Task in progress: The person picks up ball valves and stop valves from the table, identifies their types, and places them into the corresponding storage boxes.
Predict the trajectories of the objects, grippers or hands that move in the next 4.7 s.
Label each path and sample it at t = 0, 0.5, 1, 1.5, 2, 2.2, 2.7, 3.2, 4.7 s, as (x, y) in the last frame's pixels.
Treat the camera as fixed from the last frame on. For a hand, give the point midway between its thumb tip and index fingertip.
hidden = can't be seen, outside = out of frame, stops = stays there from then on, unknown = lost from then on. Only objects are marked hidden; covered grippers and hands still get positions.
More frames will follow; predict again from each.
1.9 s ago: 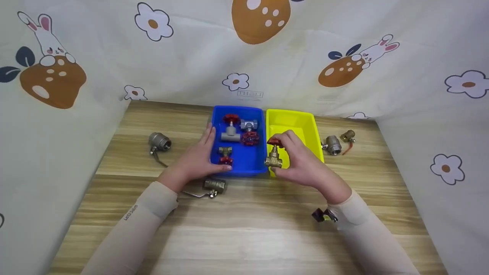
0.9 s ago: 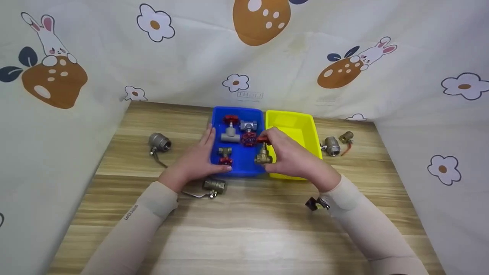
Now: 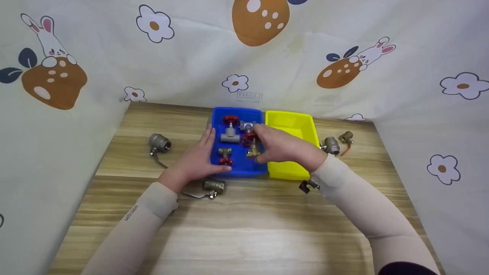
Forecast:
brass stop valve with red handwheel: (253, 149) (249, 149) (246, 151) (245, 152) (242, 155) (241, 156) (238, 158) (238, 160) (243, 165)
right hand: (249, 150) (246, 151) (242, 152) (240, 152) (235, 152) (235, 153) (234, 153) (237, 160) (237, 163)

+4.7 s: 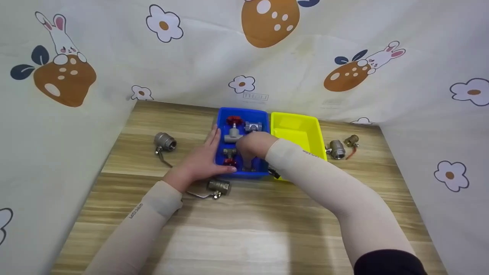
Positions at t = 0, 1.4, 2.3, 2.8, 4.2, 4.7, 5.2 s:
right hand: (241, 164) (242, 151) (295, 132) (319, 134) (337, 140) (335, 144) (332, 147)

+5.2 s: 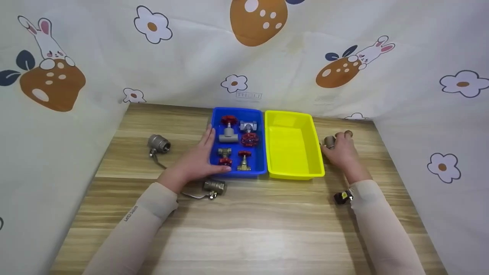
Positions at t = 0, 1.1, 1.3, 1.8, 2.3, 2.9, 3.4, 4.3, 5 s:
steel ball valve with long lever: (329, 143) (329, 142) (328, 142) (334, 141) (340, 139) (338, 136) (332, 134) (321, 132) (312, 132)
right hand: (327, 143) (322, 148) (322, 147) (323, 148) (330, 145) (329, 142) (326, 138) (313, 137) (302, 138)

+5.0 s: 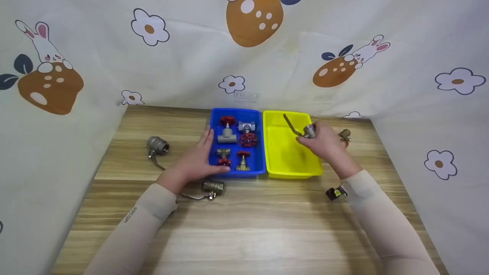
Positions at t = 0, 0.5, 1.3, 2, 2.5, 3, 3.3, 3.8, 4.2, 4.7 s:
steel ball valve with long lever: (309, 131) (304, 132) (297, 132) (293, 133) (291, 137) stops
right hand: (300, 138) (295, 141) (290, 141) (286, 141) (284, 144) (282, 143) (282, 145) stops

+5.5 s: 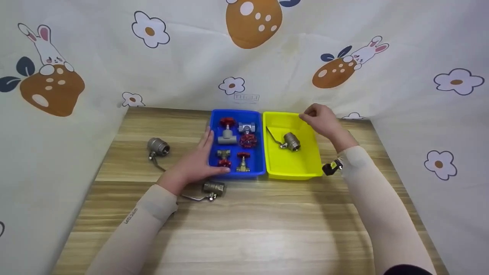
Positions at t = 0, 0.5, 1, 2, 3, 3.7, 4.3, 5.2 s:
right hand: (299, 119) (331, 121) (340, 124) (343, 131) (339, 136) (337, 138) (335, 136) (331, 130)

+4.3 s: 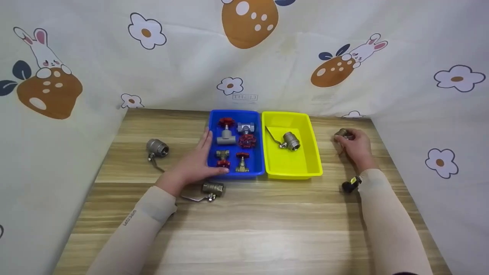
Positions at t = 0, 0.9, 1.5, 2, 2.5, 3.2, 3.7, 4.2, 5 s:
small brass ball valve with orange lever: (342, 134) (339, 127) (333, 120) (324, 118) (316, 119) (308, 118) (301, 118) (295, 118) (288, 119)
right hand: (335, 135) (331, 129) (324, 121) (316, 120) (308, 121) (301, 122) (294, 121) (288, 122) (282, 123)

